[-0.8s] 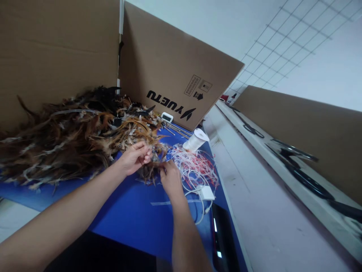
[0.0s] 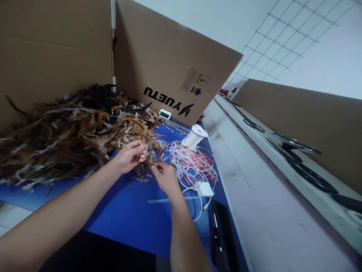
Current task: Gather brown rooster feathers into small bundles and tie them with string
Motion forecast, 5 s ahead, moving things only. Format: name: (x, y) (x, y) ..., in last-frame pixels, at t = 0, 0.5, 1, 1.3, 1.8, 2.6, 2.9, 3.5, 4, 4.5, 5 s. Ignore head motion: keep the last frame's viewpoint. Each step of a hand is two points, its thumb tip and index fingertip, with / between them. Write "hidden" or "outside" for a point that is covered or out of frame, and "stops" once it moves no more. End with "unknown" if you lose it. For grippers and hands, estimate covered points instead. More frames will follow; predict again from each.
small bundle of brown feathers: (147, 142) (156, 151) (159, 151) (161, 154) (160, 153) (163, 155) stops
left hand: (146, 147)/(141, 151) (152, 152)/(147, 156) (155, 156)/(151, 159) (157, 157)/(153, 160) stops
right hand: (153, 167)/(152, 170) (156, 163)/(157, 163) (158, 162)/(159, 162) (157, 163)/(158, 162) (158, 163)/(159, 160) (159, 161)/(162, 161) (161, 160)/(163, 161) (162, 158)/(165, 160) (157, 160)/(161, 160) stops

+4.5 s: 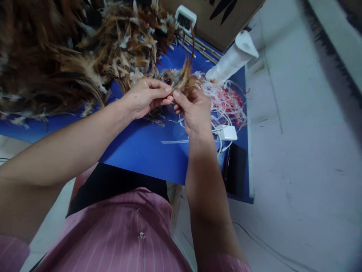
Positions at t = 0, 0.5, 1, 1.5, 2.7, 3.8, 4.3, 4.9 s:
small bundle of brown feathers: (184, 82) (181, 80) (180, 83) (180, 78) (175, 71) (175, 78) (171, 74) (169, 69)
left hand: (170, 91)/(170, 91) (173, 86)/(169, 88) (175, 89)/(171, 92) (173, 88)/(171, 91) (168, 79)/(168, 82) (172, 85)/(169, 88) (166, 77)/(165, 81) (165, 75)/(162, 79)
right hand: (173, 86)/(176, 91) (175, 87)/(177, 92) (180, 89)/(183, 90) (189, 84)/(189, 88) (187, 85)/(192, 89) (173, 92)/(182, 89) (180, 88)/(188, 84) (191, 82)/(200, 78)

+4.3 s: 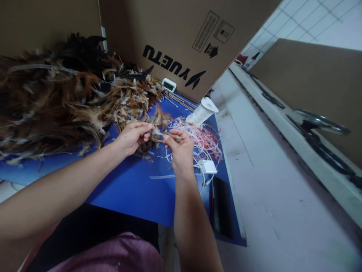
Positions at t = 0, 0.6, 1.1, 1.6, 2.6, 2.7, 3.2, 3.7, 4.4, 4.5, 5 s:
small bundle of brown feathers: (159, 125) (157, 123) (163, 126) (164, 127) (164, 127) (164, 127) (162, 124) (153, 110) (145, 99) (145, 99) (152, 106)
piece of white string: hidden hidden hidden hidden hidden hidden hidden hidden (179, 139) (180, 139) (170, 144)
left hand: (155, 127)/(154, 129) (155, 126)/(152, 128) (160, 132)/(157, 134) (160, 135)/(157, 137) (161, 138)/(158, 139) (161, 137)/(158, 139) (159, 131)/(156, 132) (150, 120)/(145, 121) (145, 112)/(134, 120) (146, 113)/(135, 121) (149, 117)/(144, 119)
right hand: (165, 135)/(171, 132) (172, 133)/(179, 130) (170, 134)/(173, 130) (168, 136)/(166, 131) (166, 137)/(165, 133) (166, 137)/(166, 132) (179, 130)/(182, 128) (164, 141)/(159, 138) (185, 145)/(181, 143) (185, 148)/(179, 145) (175, 147)/(173, 148)

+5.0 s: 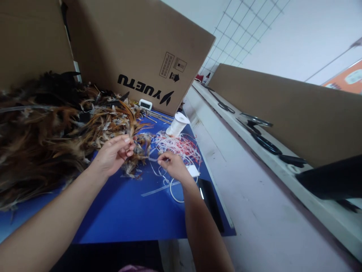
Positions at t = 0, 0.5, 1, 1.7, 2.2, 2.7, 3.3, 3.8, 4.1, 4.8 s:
small bundle of brown feathers: (134, 132) (138, 137) (147, 144) (149, 148) (150, 147) (147, 146) (148, 147) (149, 148) (153, 149) (160, 161)
piece of white string: (155, 159) (159, 153) (151, 157) (149, 157) (148, 157) (148, 157) (149, 158) (148, 157) (149, 156) (151, 159)
left hand: (133, 142)/(128, 144) (135, 143)/(131, 146) (145, 151)/(143, 154) (147, 153)/(145, 158) (146, 153)/(143, 158) (145, 150)/(142, 154) (146, 152)/(144, 156) (145, 153)/(141, 159) (144, 154)/(144, 160) (150, 161)/(150, 166)
right hand: (160, 161)/(158, 162) (164, 150)/(166, 152) (153, 158)/(155, 158) (150, 160)/(151, 160) (151, 160)/(150, 159) (152, 159)/(151, 159) (153, 158)/(152, 159) (153, 160)/(150, 159) (156, 160)/(149, 160) (152, 155)/(151, 157)

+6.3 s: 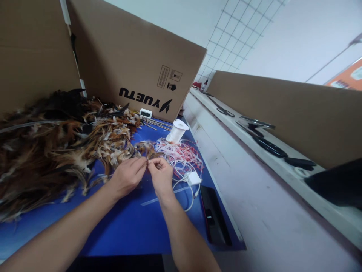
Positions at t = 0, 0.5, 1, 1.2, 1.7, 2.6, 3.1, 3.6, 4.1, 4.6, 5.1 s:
small bundle of brown feathers: (152, 156) (152, 157) (151, 156) (149, 156) (145, 159) (143, 160) (145, 165) (146, 168) (146, 169) (144, 171) (143, 172)
piece of white string: (148, 162) (148, 164) (148, 163) (147, 164) (147, 164) (147, 165) (149, 166) (149, 169) (148, 169) (147, 169) (144, 169)
right hand: (148, 161)/(149, 164) (149, 162)/(152, 164) (149, 162)/(152, 164) (148, 163)/(151, 165) (147, 166)/(150, 166) (148, 164)/(152, 161) (151, 165)/(157, 161) (153, 166)/(155, 164) (152, 167)/(155, 165) (150, 167)/(152, 168) (145, 168)/(153, 163)

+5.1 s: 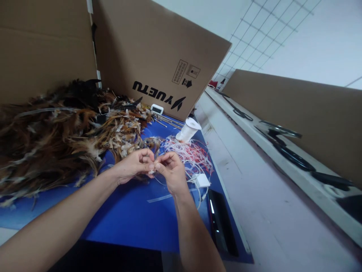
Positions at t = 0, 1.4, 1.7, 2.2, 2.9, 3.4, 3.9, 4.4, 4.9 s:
small bundle of brown feathers: (153, 167) (158, 172) (159, 173) (159, 173) (158, 170) stops
right hand: (156, 164)/(163, 160) (157, 161)/(158, 165) (157, 162)/(158, 166) (159, 161)/(160, 165) (158, 160)/(159, 165) stops

